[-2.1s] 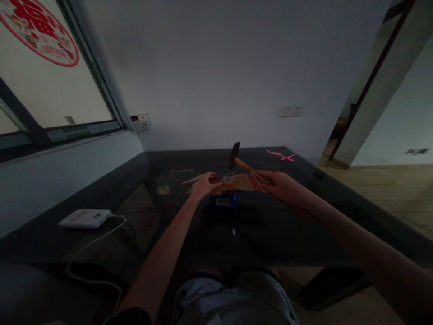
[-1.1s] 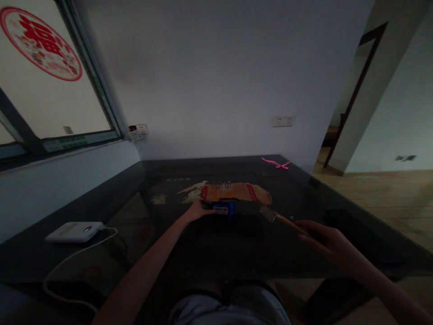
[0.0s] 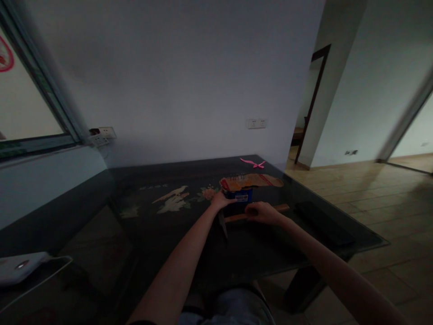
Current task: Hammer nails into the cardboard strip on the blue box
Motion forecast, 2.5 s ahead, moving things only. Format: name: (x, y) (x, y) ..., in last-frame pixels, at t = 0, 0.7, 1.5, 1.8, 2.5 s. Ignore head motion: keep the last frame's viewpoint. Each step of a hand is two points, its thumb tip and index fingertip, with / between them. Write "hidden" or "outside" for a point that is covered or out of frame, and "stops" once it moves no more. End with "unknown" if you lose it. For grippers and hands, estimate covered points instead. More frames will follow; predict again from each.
left hand: (236, 202)/(230, 190) (226, 218)/(225, 208) (227, 228)/(226, 209) stops

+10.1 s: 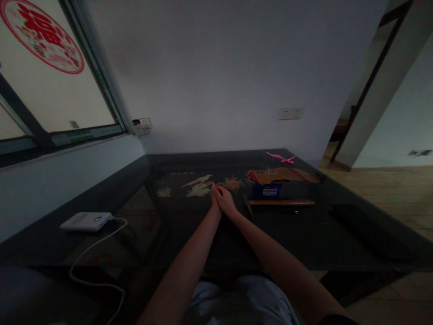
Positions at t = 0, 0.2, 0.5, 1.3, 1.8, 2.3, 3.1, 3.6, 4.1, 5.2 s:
right hand: (214, 188)/(211, 191) (214, 188)/(211, 191) (214, 188)/(211, 192) (214, 188)/(211, 192) (214, 189)/(211, 192) (214, 189)/(211, 191) (214, 188)/(211, 191) (214, 188)/(211, 191) (214, 189)/(212, 193) (281, 182)/(280, 177)

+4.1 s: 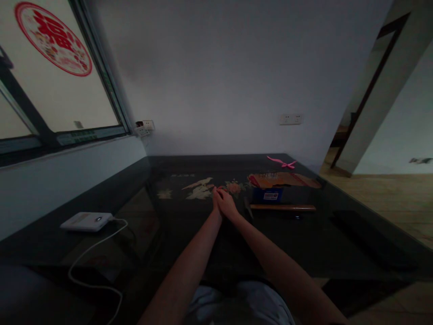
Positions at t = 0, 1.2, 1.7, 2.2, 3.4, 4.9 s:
blue box topped with cardboard strip: (269, 190) (269, 191) (258, 189) (235, 189) (229, 196) (228, 206)
left hand: (216, 188)/(223, 190) (253, 207)/(253, 201) (250, 203)/(251, 199) (210, 184)/(214, 183) (216, 189)/(219, 185) (225, 189)/(225, 189)
right hand: (215, 192)/(213, 196) (282, 186)/(281, 181) (267, 177)/(267, 175) (244, 180)/(242, 181) (237, 191)/(240, 194) (236, 189)/(231, 184)

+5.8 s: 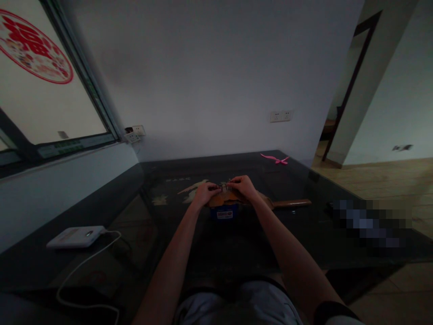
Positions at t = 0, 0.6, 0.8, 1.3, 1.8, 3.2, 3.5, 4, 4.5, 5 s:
left hand: (221, 190)/(220, 191) (221, 191)/(220, 192) (220, 191)/(220, 191) (217, 191)/(218, 191) (217, 188)/(217, 191) (174, 210)/(175, 210) stops
right hand: (226, 184)/(228, 186) (229, 176)/(229, 179) (225, 179)/(226, 181) (220, 185)/(221, 188) (221, 185)/(221, 188) (217, 183)/(218, 186) (179, 219)/(179, 219) (171, 215)/(172, 213) (175, 209)/(175, 210) (175, 211)/(174, 207)

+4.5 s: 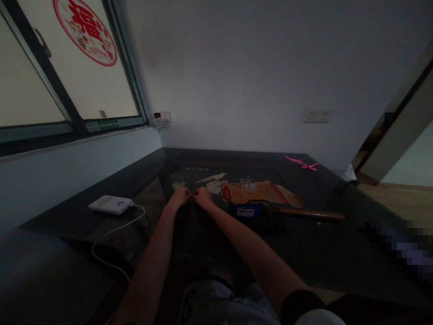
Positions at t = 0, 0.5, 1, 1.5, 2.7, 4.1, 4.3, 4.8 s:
left hand: (189, 196)/(191, 197) (191, 198)/(191, 197) (191, 197)/(191, 197) (227, 181)/(228, 179) (240, 184)/(241, 184) (187, 204)/(191, 197) (186, 203)/(191, 197) (186, 200)/(190, 197)
right hand: (194, 196)/(194, 197) (194, 198)/(193, 195) (196, 206)/(191, 203) (250, 183)/(247, 180) (246, 172)/(245, 175) (200, 200)/(197, 201) (195, 200)/(193, 200) (194, 199)/(193, 200)

